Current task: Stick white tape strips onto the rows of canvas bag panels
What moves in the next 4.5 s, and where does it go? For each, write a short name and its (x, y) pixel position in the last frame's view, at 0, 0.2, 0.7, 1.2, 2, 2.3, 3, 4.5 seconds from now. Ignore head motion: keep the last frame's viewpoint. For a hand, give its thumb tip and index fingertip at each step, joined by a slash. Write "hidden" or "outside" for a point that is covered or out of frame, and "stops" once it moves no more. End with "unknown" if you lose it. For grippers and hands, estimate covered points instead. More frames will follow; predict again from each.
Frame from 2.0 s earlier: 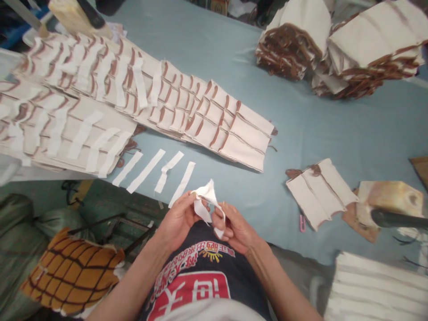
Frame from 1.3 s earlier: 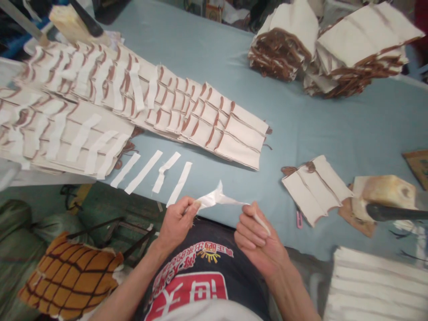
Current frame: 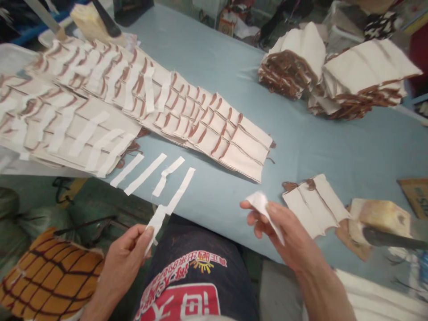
white tape strip: (263, 208) (238, 194) (213, 179) (192, 199) (195, 194) stops
white tape strip: (155, 225) (151, 228) (133, 225) (130, 217) (163, 218) (177, 219) (215, 202) (210, 191)
left hand: (153, 230)/(150, 247) (149, 229)/(146, 247) (130, 227)/(131, 242) (129, 215)/(127, 232) (161, 216)/(163, 229) (173, 225)/(176, 236) (214, 213)/(212, 216) (214, 204)/(210, 207)
right hand: (265, 205)/(254, 216) (237, 188)/(225, 190) (214, 177)/(206, 175) (193, 209)/(189, 217) (185, 220)/(182, 228) (189, 207)/(178, 212) (218, 188)/(215, 188) (227, 180)/(226, 179)

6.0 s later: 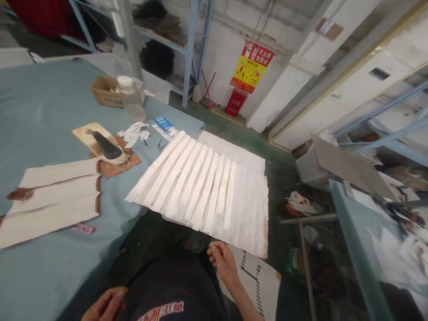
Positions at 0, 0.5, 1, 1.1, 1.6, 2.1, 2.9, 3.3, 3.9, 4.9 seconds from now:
wide white tape strip: (220, 203) (220, 203) (220, 203) (220, 203) (220, 203) (220, 203) (223, 192) (223, 191) (221, 191) (221, 194)
right hand: (211, 244)/(210, 247) (242, 205)/(240, 204) (235, 194)/(236, 190) (234, 194)/(235, 190) (229, 194)/(231, 188) (225, 195)/(223, 193) (229, 195)/(228, 196) stops

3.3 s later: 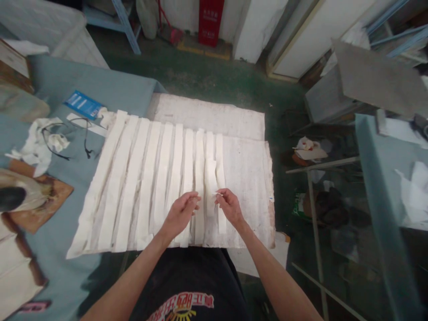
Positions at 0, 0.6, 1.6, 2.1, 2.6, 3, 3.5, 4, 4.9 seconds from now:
wide white tape strip: (211, 181) (209, 182) (211, 185) (209, 187) (207, 192) (208, 189) (210, 190) (217, 187) (214, 184)
left hand: (197, 199)/(198, 197) (211, 170)/(206, 168) (214, 167)/(209, 170) (215, 167)/(210, 170) (214, 166)/(210, 170) (215, 166)/(211, 169) (218, 173)/(212, 180) (220, 199)/(215, 203) (221, 184)/(213, 195)
right hand: (217, 195)/(217, 194) (216, 196)/(215, 196) (217, 196)/(215, 197) (216, 197)/(214, 197) (227, 194)/(227, 188) (234, 182)/(230, 178) (234, 183)/(231, 178) (234, 180)/(232, 178) (227, 178)/(231, 176)

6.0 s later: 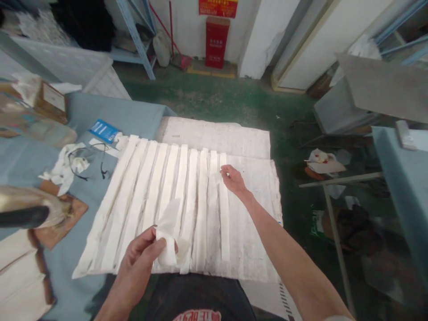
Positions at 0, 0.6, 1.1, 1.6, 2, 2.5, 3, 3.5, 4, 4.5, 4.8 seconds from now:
wide white tape strip: (169, 229) (159, 264) (126, 259) (129, 277) (132, 295) outside hidden hidden hidden hidden hidden
white tape strip: (215, 173) (212, 172) (212, 186) (210, 212) (206, 260) outside hidden hidden hidden hidden hidden
left hand: (164, 238)/(165, 246) (157, 272)/(163, 291) (121, 269)/(125, 289) unknown
right hand: (223, 172)/(221, 169) (218, 177)/(218, 173) (223, 185)/(221, 185) (225, 214)/(221, 215) (224, 258)/(221, 263) outside unknown

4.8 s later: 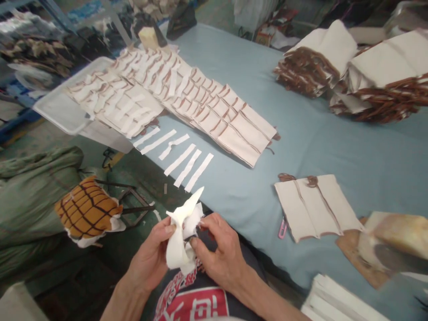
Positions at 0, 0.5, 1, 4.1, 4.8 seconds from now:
wide white tape strip: (181, 223) (144, 231) (116, 238) hidden hidden
white tape strip: (184, 252) (155, 228) (134, 241) (236, 58) (220, 111)
left hand: (179, 228)/(181, 220) (136, 234)/(150, 224) (107, 236)/(125, 228) unknown
right hand: (196, 239)/(194, 237) (161, 240)/(160, 227) (133, 247)/(142, 258) (241, 53)/(239, 48) (210, 116)/(214, 119)

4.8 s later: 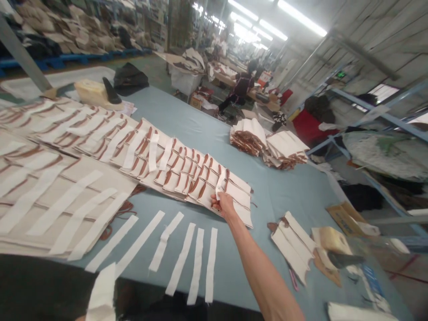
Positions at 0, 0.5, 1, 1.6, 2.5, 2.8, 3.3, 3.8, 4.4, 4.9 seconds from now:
right hand: (212, 192)/(213, 193) (188, 248)/(189, 243) outside outside outside outside outside outside outside outside

